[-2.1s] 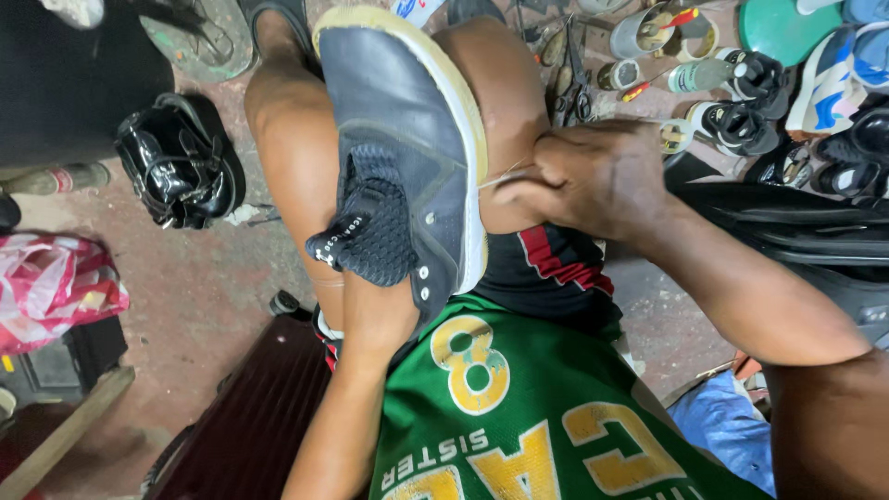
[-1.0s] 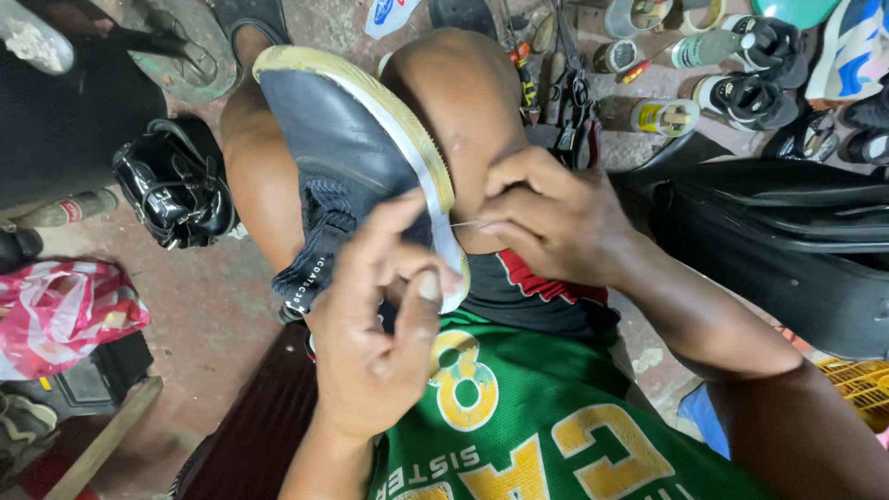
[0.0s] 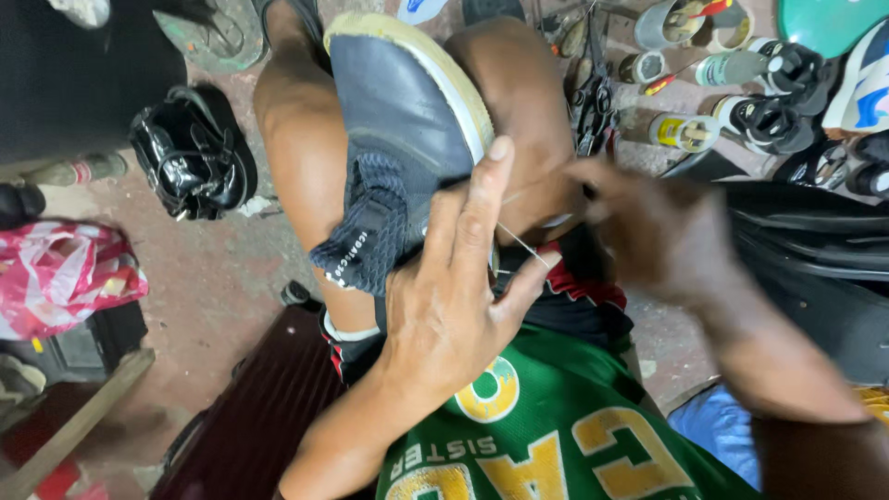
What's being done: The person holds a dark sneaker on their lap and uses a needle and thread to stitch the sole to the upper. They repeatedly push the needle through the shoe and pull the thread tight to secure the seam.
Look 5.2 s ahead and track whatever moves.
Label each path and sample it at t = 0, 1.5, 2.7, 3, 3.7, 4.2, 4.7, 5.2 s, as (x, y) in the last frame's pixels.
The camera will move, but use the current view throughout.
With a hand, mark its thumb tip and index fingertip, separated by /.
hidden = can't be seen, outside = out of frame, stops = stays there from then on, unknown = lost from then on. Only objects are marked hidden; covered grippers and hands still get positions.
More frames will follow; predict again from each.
dark navy sneaker with white and tan sole: (410, 164) (412, 173) (394, 171) (391, 172) (405, 176) (417, 226) stops
wooden-handled stitching awl: (590, 194) (566, 234) (477, 220) (485, 197) (582, 204) (644, 208) (543, 262) (530, 253)
white stitching thread: (521, 242) (518, 217) (510, 138) (508, 122) (513, 133) (517, 142) stops
left hand: (549, 258)/(496, 142) (413, 269)/(403, 227) (417, 267)/(398, 219) (414, 260)/(398, 214) (440, 294)/(424, 219) (401, 307)/(395, 241) (421, 306)/(412, 249) (427, 310)/(418, 251)
right hand: (606, 201)/(601, 183) (507, 268)/(525, 139) (426, 203)/(462, 214) (445, 174)/(468, 186) (515, 126)/(510, 133) (668, 170)/(625, 177) (523, 258)/(500, 233) (521, 257)/(496, 231)

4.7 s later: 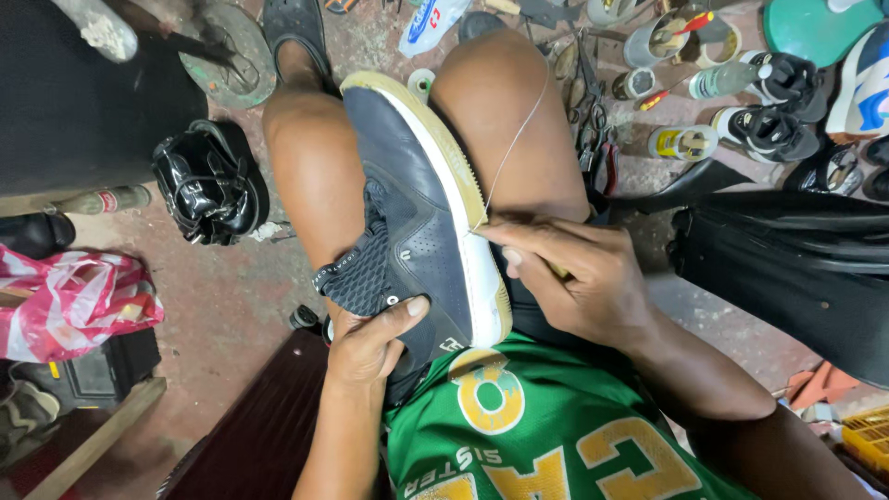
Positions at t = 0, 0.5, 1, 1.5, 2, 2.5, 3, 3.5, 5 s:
dark navy sneaker with white and tan sole: (420, 229) (416, 229) (419, 234) (416, 226) (414, 231) (420, 226) (412, 209) (405, 215) (465, 194)
wooden-handled stitching awl: (535, 253) (522, 247) (514, 238) (504, 230) (504, 234) (502, 225) (478, 217) hidden (576, 187)
white stitching thread: (514, 144) (514, 144) (514, 144) (514, 144) (514, 144) (514, 144) (514, 144) (514, 144) (386, 318)
left hand: (418, 308)/(409, 252) (426, 314)/(416, 256) (426, 316)/(417, 268) (426, 305)/(426, 256) (418, 310)/(422, 261) (442, 309)/(441, 277) (456, 296)/(448, 281) (443, 272)/(435, 246) (386, 326)/(375, 323)
right hand: (516, 251)/(491, 225) (514, 252)/(488, 226) (522, 251)/(489, 220) (521, 234)/(484, 214) (519, 240)/(485, 219) (527, 254)/(496, 208) (491, 228)/(491, 213) (464, 223)/(469, 204) (545, 193)/(544, 184)

